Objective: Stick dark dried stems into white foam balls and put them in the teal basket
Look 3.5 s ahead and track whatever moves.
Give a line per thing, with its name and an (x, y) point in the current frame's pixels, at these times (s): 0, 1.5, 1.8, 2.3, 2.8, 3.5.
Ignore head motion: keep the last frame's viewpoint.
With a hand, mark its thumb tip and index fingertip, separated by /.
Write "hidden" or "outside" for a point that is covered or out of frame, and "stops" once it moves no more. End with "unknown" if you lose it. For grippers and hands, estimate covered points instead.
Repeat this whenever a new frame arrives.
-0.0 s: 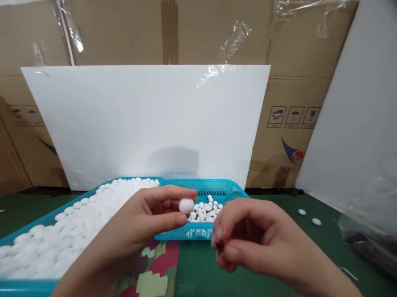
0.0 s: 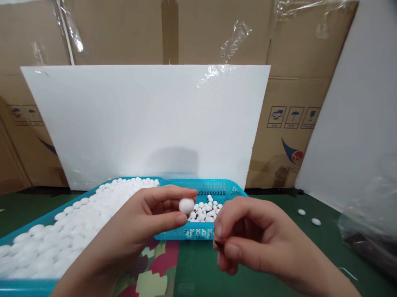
white foam ball: (187, 205) (202, 221) (202, 221) (207, 230) (208, 239) (211, 241)
dark dried stem: (219, 244) (216, 231) (217, 231) hidden hidden hidden
left hand: (192, 214)/(195, 196) (207, 229)/(213, 214) (201, 229)/(208, 216) (212, 245)/(216, 224) (212, 253)/(215, 231) (215, 258)/(220, 231)
right hand: (215, 251)/(220, 244) (217, 234)/(233, 244) unknown

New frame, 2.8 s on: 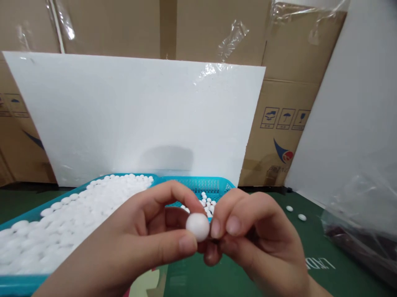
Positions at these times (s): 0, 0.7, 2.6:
white foam ball: (197, 227) (200, 229) (206, 226)
left hand: (201, 240)/(204, 219) (203, 244)/(209, 219) (206, 232)/(210, 239)

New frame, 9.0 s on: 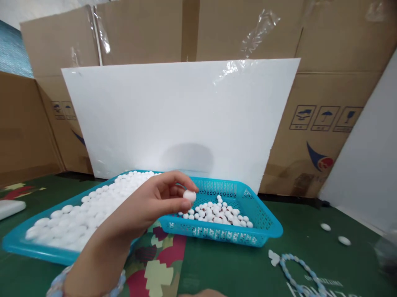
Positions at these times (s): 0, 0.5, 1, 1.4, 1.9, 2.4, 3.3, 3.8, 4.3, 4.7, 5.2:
white foam ball: (189, 196) (201, 201) (207, 208) (206, 204) (215, 211) (219, 213) (225, 218) (224, 216) (223, 217) (222, 218) (221, 223)
dark dried stem: hidden hidden hidden hidden hidden (240, 223) (237, 224) (235, 222) (235, 222) (234, 223) (234, 229)
left hand: (194, 203)/(196, 195) (201, 205)/(204, 178) (206, 213)/(211, 188) (207, 206)/(218, 202) (215, 220)/(225, 207) (227, 229)/(230, 200) (230, 229)/(228, 212) (230, 227)/(230, 212) (225, 229)/(229, 214) (227, 230)/(231, 216) (221, 237)/(229, 223)

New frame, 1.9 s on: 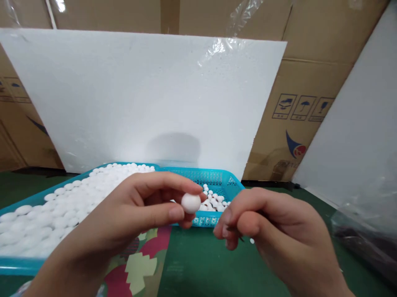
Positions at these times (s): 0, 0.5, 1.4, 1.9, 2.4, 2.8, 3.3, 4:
white foam ball: (191, 202) (196, 204) (201, 210) (201, 207) (200, 208) (199, 209) (199, 215) (200, 206)
dark dried stem: hidden (218, 213) (213, 215) (213, 212) (212, 213) (211, 213) (211, 220) hidden
left hand: (190, 212)/(203, 197) (204, 221)/(208, 190) (206, 221)/(205, 202) (207, 219)/(208, 203) (202, 221)/(206, 205) (204, 222)/(208, 207) (198, 229)/(205, 215) (206, 212)/(207, 221)
right hand: (225, 214)/(221, 241) (212, 212)/(212, 210) (210, 209)/(212, 218) (212, 205)/(215, 218) (211, 209)/(218, 223) (209, 208)/(217, 218) (208, 217)/(217, 229) (205, 203)/(213, 215)

